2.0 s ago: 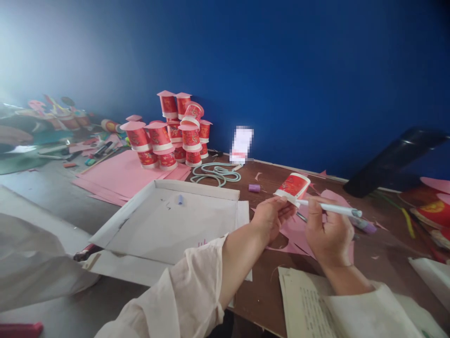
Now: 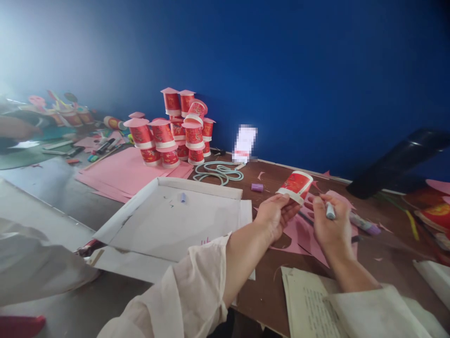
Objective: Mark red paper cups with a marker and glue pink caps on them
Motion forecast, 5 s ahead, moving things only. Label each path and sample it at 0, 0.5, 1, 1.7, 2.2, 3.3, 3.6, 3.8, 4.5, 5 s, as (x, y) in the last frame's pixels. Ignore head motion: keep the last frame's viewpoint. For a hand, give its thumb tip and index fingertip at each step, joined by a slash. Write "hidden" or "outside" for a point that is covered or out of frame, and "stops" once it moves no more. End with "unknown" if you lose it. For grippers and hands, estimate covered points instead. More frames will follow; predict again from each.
left hand: (288, 195)/(292, 194) (304, 202)/(305, 202) (295, 200)/(297, 200) (303, 195)/(297, 201) (301, 196)/(296, 200) (301, 195)/(294, 201) (301, 195)/(294, 201) (300, 195)/(293, 202) (295, 196)/(292, 200) (294, 197)/(293, 200)
right hand: (317, 198)/(320, 194) (312, 194)/(307, 198) unknown

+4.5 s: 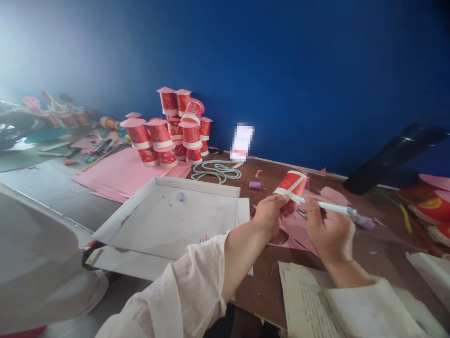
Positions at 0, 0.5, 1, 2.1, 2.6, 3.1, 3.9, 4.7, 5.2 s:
red paper cup: (292, 186) (292, 185) (292, 185) (292, 186) (289, 183) (309, 190) (302, 197) (303, 194) (302, 204)
white marker: (324, 205) (328, 206) (325, 205) (325, 204) (334, 205) (341, 208) (364, 208) (359, 202) (342, 210)
left hand: (291, 193)/(288, 197) (290, 194)/(289, 196) (289, 194)/(290, 197) (290, 195)/(291, 196) (290, 192)/(289, 196) (310, 208)/(313, 210) (289, 194)/(285, 197) (294, 195)/(292, 198) (306, 197)/(311, 197)
right hand: (308, 198)/(304, 196) (311, 198)/(306, 194) (309, 198)/(305, 194) (309, 197)/(305, 195) (319, 197)/(314, 189) (332, 188)/(319, 188) (342, 191)/(347, 194) (347, 187)/(345, 188) (321, 191)/(313, 187)

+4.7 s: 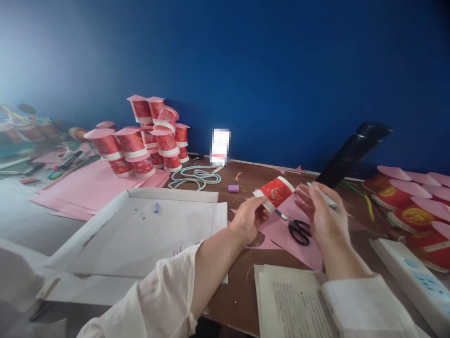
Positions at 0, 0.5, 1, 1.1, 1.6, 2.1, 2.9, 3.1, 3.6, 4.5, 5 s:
red paper cup: (275, 193) (275, 204) (260, 197) (260, 195) (270, 192) (263, 188) (258, 191) (259, 190) (260, 192) (261, 196) (258, 196)
white marker: (325, 197) (310, 206) (312, 207) (312, 206) (320, 204) (318, 204) (309, 204) (307, 204) (308, 205) (303, 206) (300, 206)
left hand: (267, 196)/(267, 198) (275, 197)/(282, 196) (260, 191)/(258, 190) (261, 190)/(259, 190) (291, 221)/(285, 195) (276, 215)/(285, 213) (265, 202)/(261, 193) (267, 207)/(264, 193) (267, 192)/(263, 188) (266, 195)/(262, 191) (266, 195)/(263, 193)
right hand: (312, 184)/(313, 184) (290, 189)/(286, 185) (296, 198)/(297, 185) (293, 199)/(293, 188) (305, 195)/(308, 183) (303, 195)/(307, 183) (295, 196)/(289, 188) (294, 197)/(288, 189) (294, 197)/(287, 189) (287, 198)/(281, 190) (285, 199)/(282, 190)

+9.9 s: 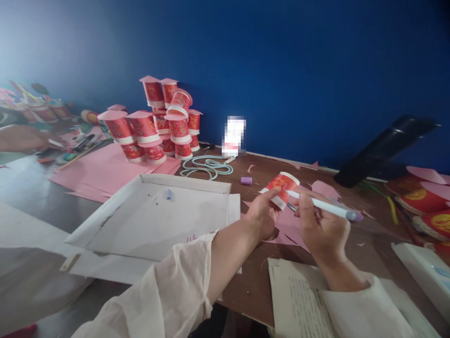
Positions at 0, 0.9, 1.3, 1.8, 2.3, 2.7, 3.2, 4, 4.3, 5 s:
left hand: (281, 187)/(285, 186) (292, 196)/(288, 188) (293, 196)/(289, 188) (292, 196)/(288, 188) (291, 194)/(286, 187) (291, 194)/(287, 187) (290, 194)/(286, 187) (294, 196)/(288, 188) stops

